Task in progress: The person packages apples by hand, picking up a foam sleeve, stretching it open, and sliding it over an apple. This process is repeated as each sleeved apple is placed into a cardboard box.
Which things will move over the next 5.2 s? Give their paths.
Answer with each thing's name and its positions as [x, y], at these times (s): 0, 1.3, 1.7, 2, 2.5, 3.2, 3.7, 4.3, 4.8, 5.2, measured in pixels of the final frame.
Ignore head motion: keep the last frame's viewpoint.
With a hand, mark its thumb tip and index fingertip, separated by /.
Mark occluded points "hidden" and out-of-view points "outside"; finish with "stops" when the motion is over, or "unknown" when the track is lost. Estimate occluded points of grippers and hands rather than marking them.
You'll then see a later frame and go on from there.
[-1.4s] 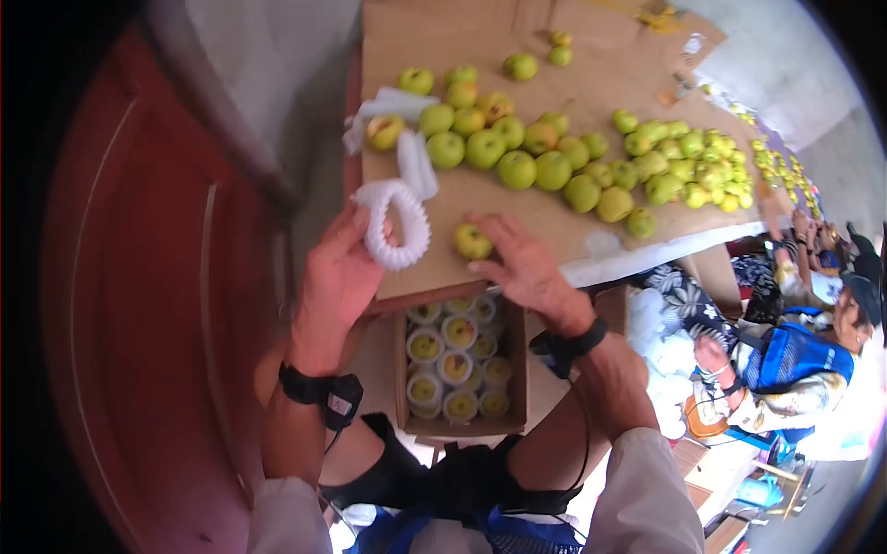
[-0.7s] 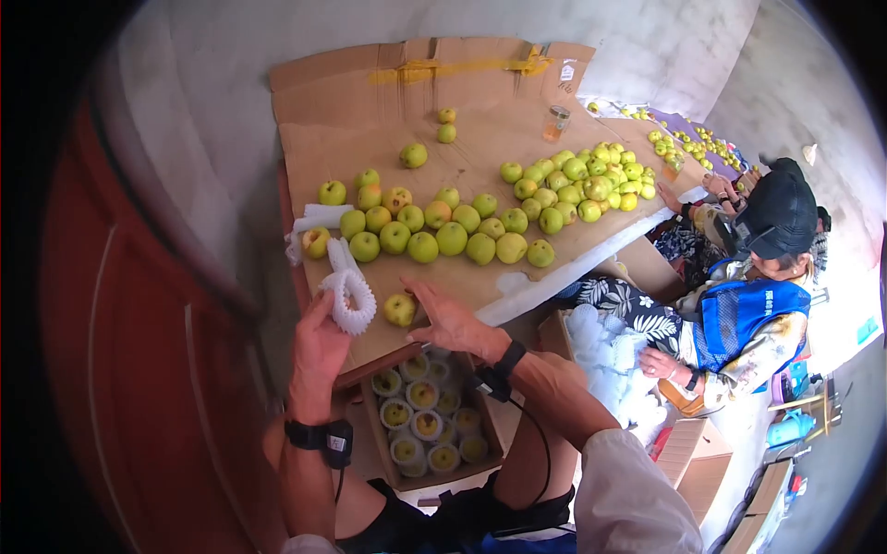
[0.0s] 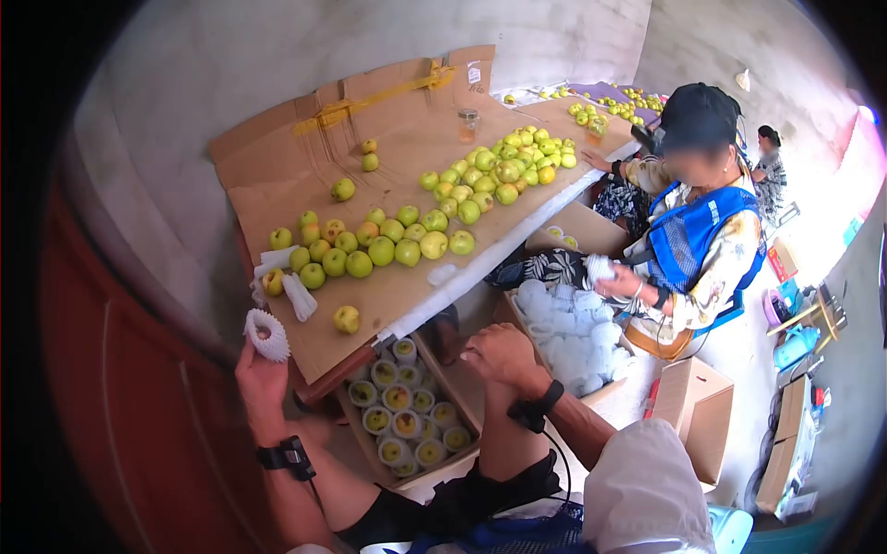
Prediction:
yellow-green apple: [346, 320] [346, 320] [346, 320] [346, 320] [346, 320] [342, 314] [350, 314] [353, 307] [352, 303] [348, 302]
white foam net sleeve: [266, 335] [299, 377] [371, 411] [361, 403] [339, 351] [338, 315] [347, 318] [351, 311] [351, 306] [347, 304]
left hand: [248, 334]/[258, 317] [277, 382]/[286, 366] [353, 406]/[364, 393] [341, 400]/[353, 386] [321, 341]/[336, 330] [320, 306]/[328, 311] [326, 310]/[334, 312] [329, 306]/[340, 304] [327, 304]/[336, 297] [324, 302]/[335, 298]
right hand: [469, 358]/[473, 352] [421, 353]/[411, 352] [388, 382]/[371, 398] [379, 374]/[373, 382] [348, 327]/[345, 339] [345, 295]/[349, 296] [354, 292]/[353, 299] [359, 282]/[356, 289] [360, 277]/[356, 278] [363, 277]/[360, 280]

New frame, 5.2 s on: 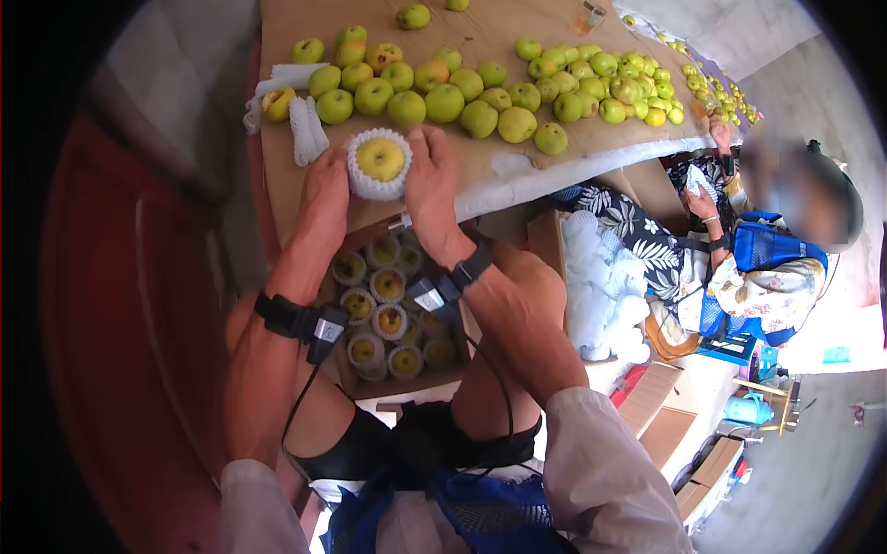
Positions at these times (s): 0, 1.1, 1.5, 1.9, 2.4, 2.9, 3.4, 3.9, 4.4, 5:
yellow-green apple: [380, 159] [401, 266] [401, 328] [394, 355] [392, 351] [392, 356] [393, 355] [388, 368] stops
white foam net sleeve: [378, 163] [389, 278] [394, 336] [392, 360] [389, 355] [391, 359] [394, 358] [390, 372] stops
white foam net sleeve: [304, 132] [304, 132] [304, 132] [304, 132] [304, 132] [304, 132] [306, 128] [286, 125] [406, 172] [401, 191]
left hand: [343, 148]/[360, 148] [390, 224]/[387, 239] [378, 217]/[376, 230] [366, 205]/[374, 222] [318, 170]/[336, 182] [273, 138]/[273, 144] [309, 141]/[292, 138] [269, 145]/[278, 140] [363, 193]/[386, 187] [382, 193]/[392, 190]
right hand: [417, 132]/[409, 133] [388, 291]/[407, 231] [399, 347]/[399, 306] [395, 368]/[397, 334] [395, 364]/[388, 335] [401, 366]/[399, 331] [406, 363]/[409, 345] [395, 347]/[396, 329] [406, 185]/[396, 183] [412, 216]/[408, 208]

